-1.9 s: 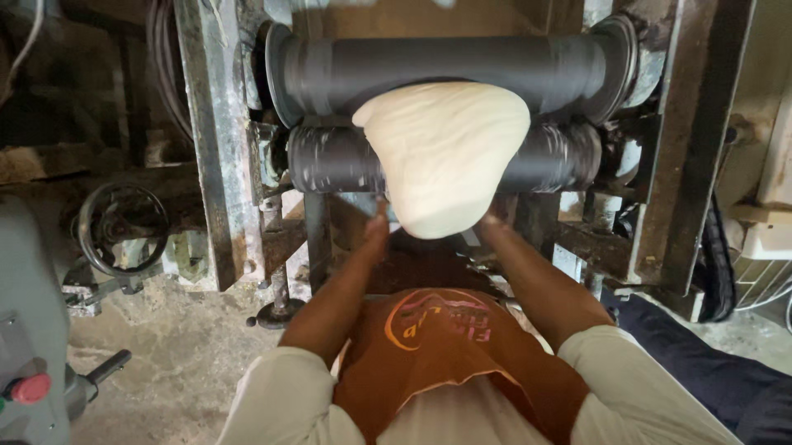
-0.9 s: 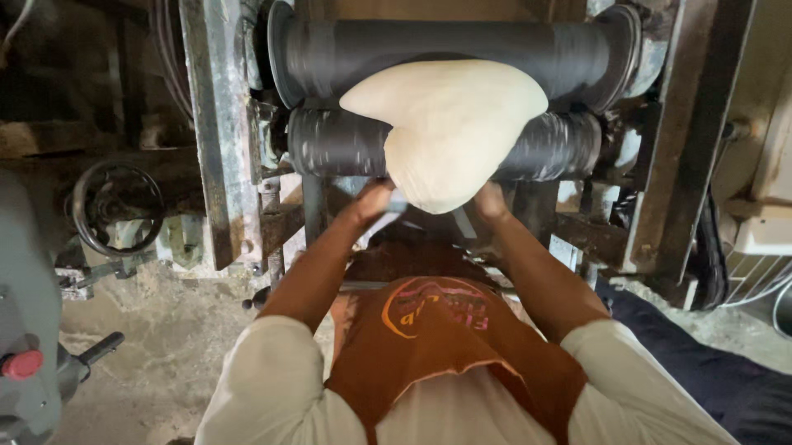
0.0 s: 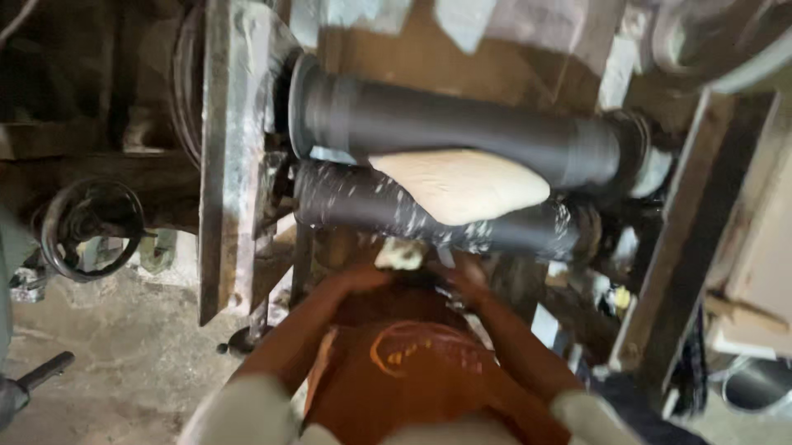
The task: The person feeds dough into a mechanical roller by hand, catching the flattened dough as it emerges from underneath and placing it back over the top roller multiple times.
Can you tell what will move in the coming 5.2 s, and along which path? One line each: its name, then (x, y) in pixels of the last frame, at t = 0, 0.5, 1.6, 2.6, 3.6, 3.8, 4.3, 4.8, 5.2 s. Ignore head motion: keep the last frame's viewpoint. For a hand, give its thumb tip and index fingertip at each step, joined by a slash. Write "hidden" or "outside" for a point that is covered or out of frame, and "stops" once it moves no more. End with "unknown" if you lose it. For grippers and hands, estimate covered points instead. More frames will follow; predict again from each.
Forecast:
large lump of pale dough: (463, 185) (376, 217) (375, 221) (415, 170) (440, 201) (447, 201) (447, 193) (455, 187) (461, 191)
left hand: (393, 282)/(391, 249) (138, 327)/(182, 318) (279, 336)/(280, 327) (362, 211)/(362, 229) (385, 182)/(387, 194) (405, 170)/(411, 182) (409, 167)/(417, 175) (407, 169)/(417, 174) (413, 171)/(425, 174)
right hand: (436, 268)/(437, 248) (434, 208)/(440, 189) (415, 245)/(420, 222) (455, 162)/(448, 153) (453, 203)/(445, 196) (445, 198)/(437, 192) (446, 191)/(435, 185) (460, 200)/(447, 194) (458, 192)/(443, 187)

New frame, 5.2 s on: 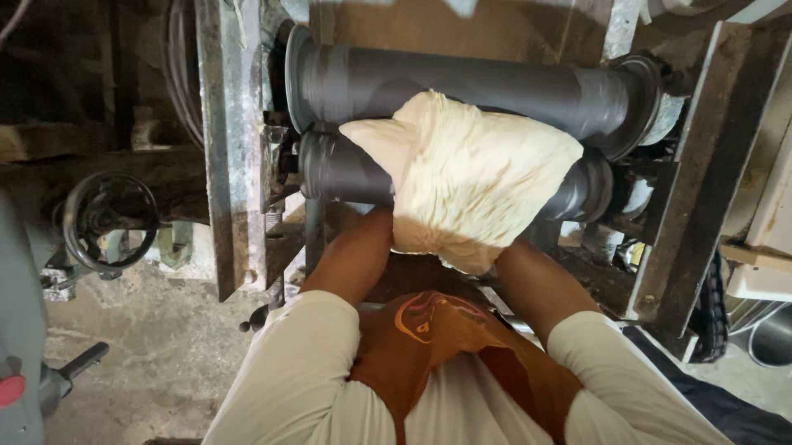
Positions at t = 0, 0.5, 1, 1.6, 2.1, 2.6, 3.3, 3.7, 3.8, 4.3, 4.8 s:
large lump of pale dough: (468, 179) (474, 164) (459, 148) (454, 154) (436, 156) (428, 163) (436, 160) (445, 152) (439, 158) (429, 153) (414, 153)
left hand: (421, 164)/(432, 167) (438, 177)/(451, 179) (354, 232)/(363, 225) (385, 179)/(397, 177) (316, 241)/(342, 221) (376, 177)/(391, 173) (332, 191)/(369, 178) (352, 222)/(368, 228) (361, 201)/(376, 208) (374, 200)/(390, 185) (326, 217)/(340, 209)
right hand: (465, 181)/(450, 178) (499, 186)/(481, 180) (512, 234)/(504, 226) (480, 185)/(465, 174) (504, 219)/(487, 213) (470, 183)/(456, 179) (526, 210)/(499, 190) (491, 221)/(476, 218) (475, 204)/(461, 203) (477, 187)/(456, 173) (560, 191)/(553, 161)

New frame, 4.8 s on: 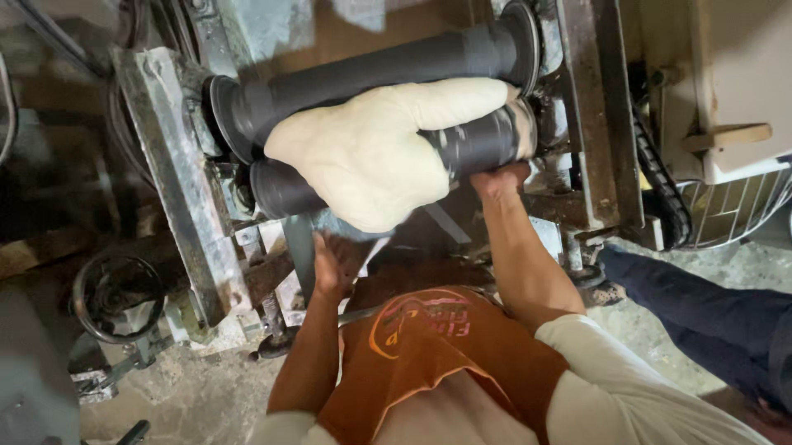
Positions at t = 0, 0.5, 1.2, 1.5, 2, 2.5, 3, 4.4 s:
large lump of pale dough: (375, 151) (371, 150) (385, 172) (396, 165) (405, 145) (392, 132) (411, 164) (399, 144)
left hand: (315, 232)/(330, 224) (320, 217)/(328, 200) (332, 164)/(333, 159) (357, 188)/(354, 183) (366, 185)/(362, 182) (350, 167)/(353, 173) (329, 214)/(322, 207) (346, 179)/(349, 174)
right hand: (520, 144)/(503, 118) (513, 141)/(495, 126) (440, 138)/(428, 143) (446, 154)/(433, 157) (446, 177)/(431, 177) (450, 150)/(450, 146) (485, 172)/(475, 175) (481, 148)/(462, 155)

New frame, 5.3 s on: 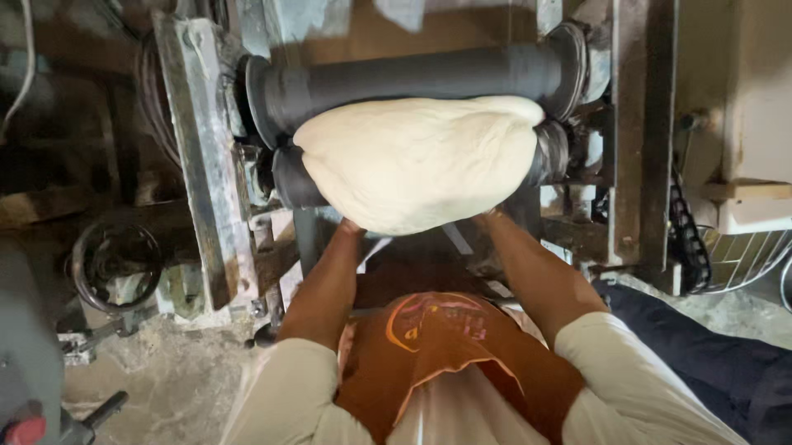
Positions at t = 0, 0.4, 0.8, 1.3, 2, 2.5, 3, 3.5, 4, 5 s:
large lump of pale dough: (418, 161) (416, 128) (407, 146) (417, 143) (421, 138) (414, 146) (412, 137) (413, 160) (415, 135) (411, 147)
left hand: (366, 167)/(374, 157) (348, 157)/(379, 139) (339, 225)/(336, 207) (355, 172)/(359, 160) (338, 221)/(340, 198) (373, 183)/(379, 168) (323, 208)/(338, 184) (360, 190)/(363, 172) (345, 162)/(377, 146) (366, 179)/(381, 165)
right hand: (463, 158)/(450, 160) (492, 149)/(442, 140) (527, 223)/(494, 209) (465, 159)/(449, 155) (522, 198)/(512, 186) (454, 165)/(444, 158) (526, 186)/(495, 181) (463, 167)/(449, 167) (484, 152)/(454, 137) (470, 169)/(451, 159)

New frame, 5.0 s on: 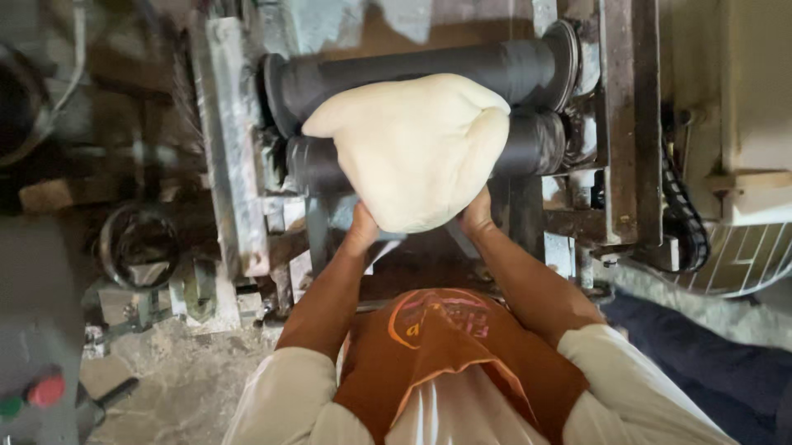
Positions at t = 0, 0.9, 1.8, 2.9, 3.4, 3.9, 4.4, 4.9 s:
large lump of pale dough: (417, 147) (426, 164) (436, 144) (432, 144) (422, 163) (421, 131) (419, 146) (418, 155)
left hand: (372, 179)/(388, 166) (376, 198)/(390, 196) (353, 206)/(369, 185) (364, 190)/(383, 165) (378, 205)/(387, 204) (375, 175)/(390, 174) (335, 233)/(348, 218) (376, 178)/(385, 166)
right hand: (477, 168)/(457, 159) (478, 177)/(461, 177) (537, 202)/(506, 199) (524, 183)/(490, 172) (467, 188)/(456, 191) (477, 163)/(459, 157) (519, 214)/(500, 208) (465, 166)/(449, 162)

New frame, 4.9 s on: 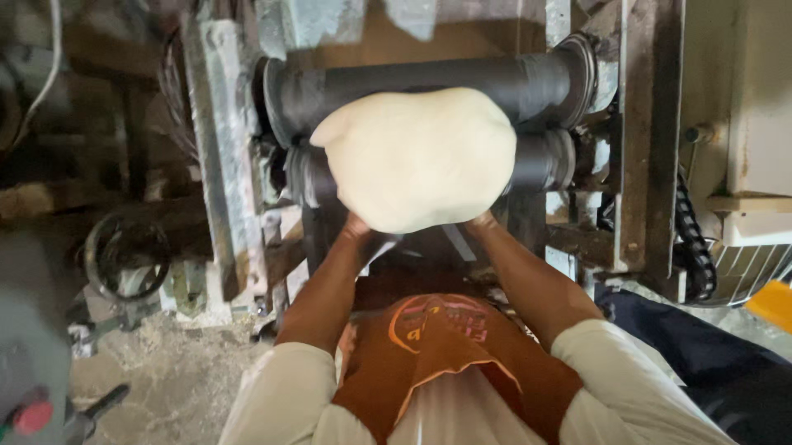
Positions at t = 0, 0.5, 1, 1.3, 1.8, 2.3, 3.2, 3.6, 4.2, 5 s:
large lump of pale dough: (418, 157) (418, 149) (420, 170) (425, 156) (424, 154) (419, 165) (435, 174) (439, 170) (436, 160) (442, 159)
left hand: (376, 180)/(384, 168) (338, 205)/(363, 183) (357, 189)/(373, 184) (387, 196)/(390, 184) (330, 235)/(339, 211) (374, 177)/(385, 166) (352, 242)/(368, 239) (382, 177)/(399, 172) (340, 238)/(344, 220) (371, 196)/(382, 187)
right hand: (466, 170)/(450, 165) (525, 189)/(482, 179) (462, 180)/(451, 181) (472, 180)/(457, 172) (546, 209)/(504, 202) (465, 179)/(453, 177) (497, 222)/(482, 226) (472, 174)/(460, 175) (506, 203)/(493, 199) (465, 185)/(457, 181)

